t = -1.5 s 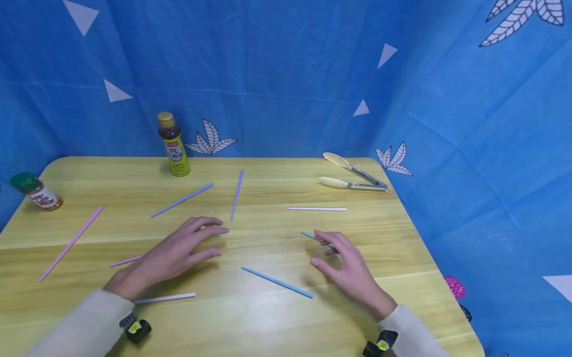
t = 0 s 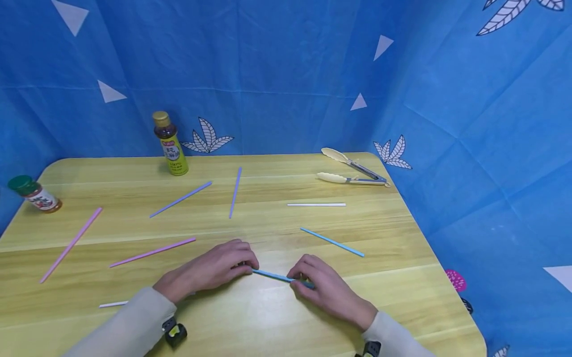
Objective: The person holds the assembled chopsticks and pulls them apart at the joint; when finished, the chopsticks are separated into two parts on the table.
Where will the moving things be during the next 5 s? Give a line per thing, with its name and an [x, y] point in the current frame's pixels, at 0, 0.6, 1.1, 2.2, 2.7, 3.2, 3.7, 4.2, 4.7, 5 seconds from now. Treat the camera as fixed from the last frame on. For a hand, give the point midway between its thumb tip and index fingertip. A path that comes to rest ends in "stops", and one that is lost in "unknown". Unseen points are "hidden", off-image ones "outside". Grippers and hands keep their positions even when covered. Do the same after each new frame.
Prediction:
blue chopstick half: [261, 273] [253, 261] [242, 259] [237, 259] [232, 258] [164, 242] [164, 237] [195, 252] [201, 261] [201, 261]
blue chopstick half: [295, 282] [287, 258] [275, 256] [267, 255] [263, 255] [317, 223] [296, 232] [275, 245] [274, 251] [274, 250]
left hand: [258, 269] [254, 262] [253, 261] [248, 260] [244, 259] [181, 237] [178, 234] [207, 251] [212, 259] [213, 259]
right hand: [292, 280] [284, 259] [268, 259] [262, 258] [262, 257] [310, 224] [294, 233] [276, 247] [274, 251] [274, 252]

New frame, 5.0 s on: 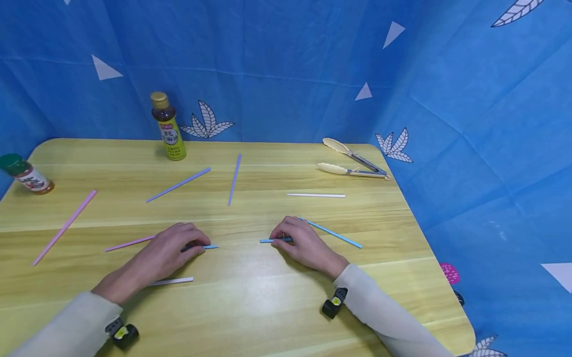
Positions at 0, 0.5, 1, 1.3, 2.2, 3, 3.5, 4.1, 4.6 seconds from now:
blue chopstick half: [316, 225] [316, 225] [316, 225] [316, 225] [313, 229] [245, 235] [226, 238] stops
blue chopstick half: [347, 240] [347, 240] [347, 240] [347, 240] [346, 234] [283, 230] [260, 232] stops
left hand: [211, 246] [211, 247] [211, 247] [211, 247] [211, 247] [220, 231] [238, 237] stops
right hand: [273, 241] [283, 234] [330, 227] [343, 230] [341, 232] [285, 229] [260, 233] stops

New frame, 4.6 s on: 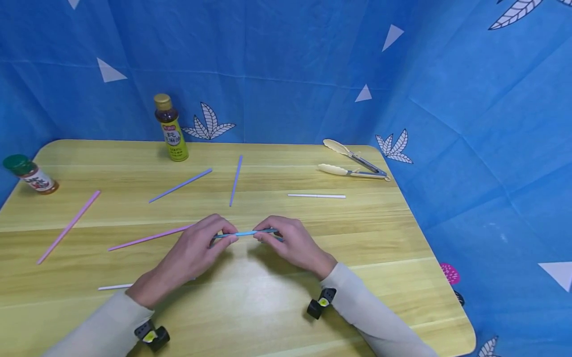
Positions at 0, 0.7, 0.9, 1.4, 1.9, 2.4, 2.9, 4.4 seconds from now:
blue chopstick half: [229, 235] [198, 226] [197, 230] [199, 235] stops
blue chopstick half: [262, 231] [292, 220] [289, 223] [280, 230] [279, 230] stops
pink chopstick half: [131, 243] [131, 243] [131, 243] [131, 243] [131, 243] [131, 243] [131, 243] [152, 234]
pink chopstick half: [172, 232] hidden hidden hidden hidden hidden hidden [192, 225]
left hand: [239, 237] [209, 225] [209, 229] [209, 235] [210, 236] [212, 237] [209, 236] [166, 231]
right hand: [258, 234] [288, 222] [285, 225] [278, 231] [275, 231] stops

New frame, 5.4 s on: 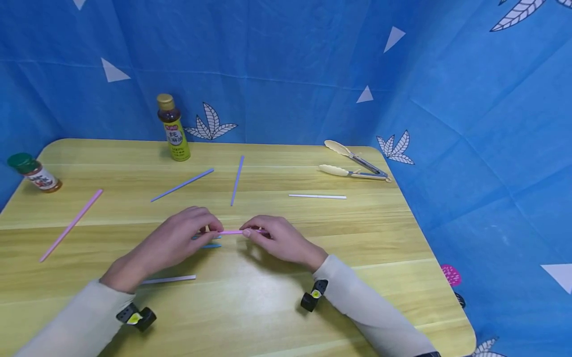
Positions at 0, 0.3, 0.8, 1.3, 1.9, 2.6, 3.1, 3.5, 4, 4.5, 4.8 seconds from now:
pink chopstick half: [209, 233] [212, 233] [223, 230] [226, 232] [209, 224] [192, 216] [201, 221] [205, 226] stops
pink chopstick half: [248, 232] [250, 233] [259, 229] [260, 229] [285, 217] [304, 208] [285, 215] [280, 220] stops
left hand: [223, 234] [227, 234] [234, 232] [239, 233] unknown

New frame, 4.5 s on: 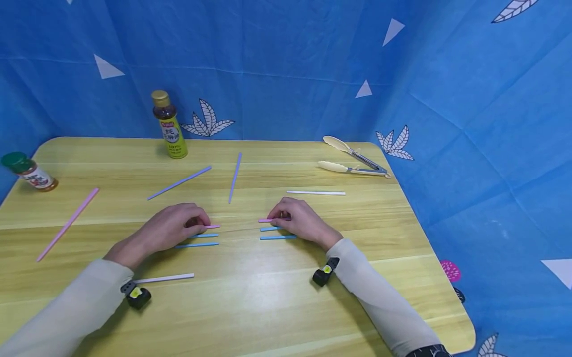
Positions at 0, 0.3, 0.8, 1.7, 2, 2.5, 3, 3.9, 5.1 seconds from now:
pink chopstick half: [54, 242] [54, 242] [58, 236] [65, 226] [90, 218] [153, 218] [203, 228] [217, 227] [217, 217]
pink chopstick half: [84, 206] [84, 206] [84, 206] [97, 204] [125, 200] [192, 208] [236, 223] [251, 223] [269, 216]
left hand: [211, 227] [199, 219] [95, 204] [76, 220] [104, 214] [170, 216] [210, 228] [228, 228] [224, 217]
right hand: [272, 220] [272, 220] [272, 220] [272, 220] [271, 218] [253, 209] [231, 223] [244, 227] [267, 218]

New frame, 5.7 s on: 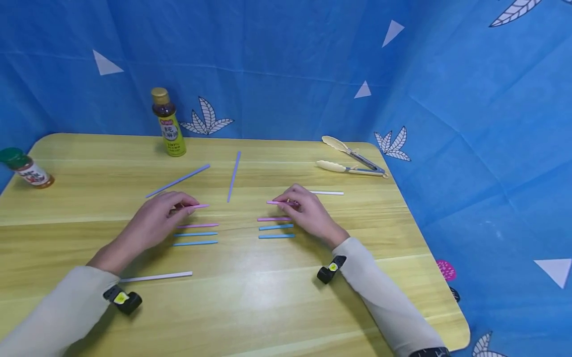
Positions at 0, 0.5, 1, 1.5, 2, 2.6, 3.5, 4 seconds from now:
pink chopstick half: [189, 207] [197, 212] [200, 216] stops
pink chopstick half: [282, 202] [272, 208] [273, 211] [272, 212] [273, 211] [272, 212] [279, 212] [279, 212]
white chopstick: [145, 278] [145, 278] [145, 278] [145, 278] [145, 278] [145, 278] [153, 272] [194, 248]
left hand: [201, 207] [206, 212] [209, 216] [210, 216] [197, 211] [149, 260] [149, 270] [185, 249]
right hand: [278, 204] [271, 209] [269, 211] [269, 212] [270, 212] [270, 212] [270, 208] [241, 221]

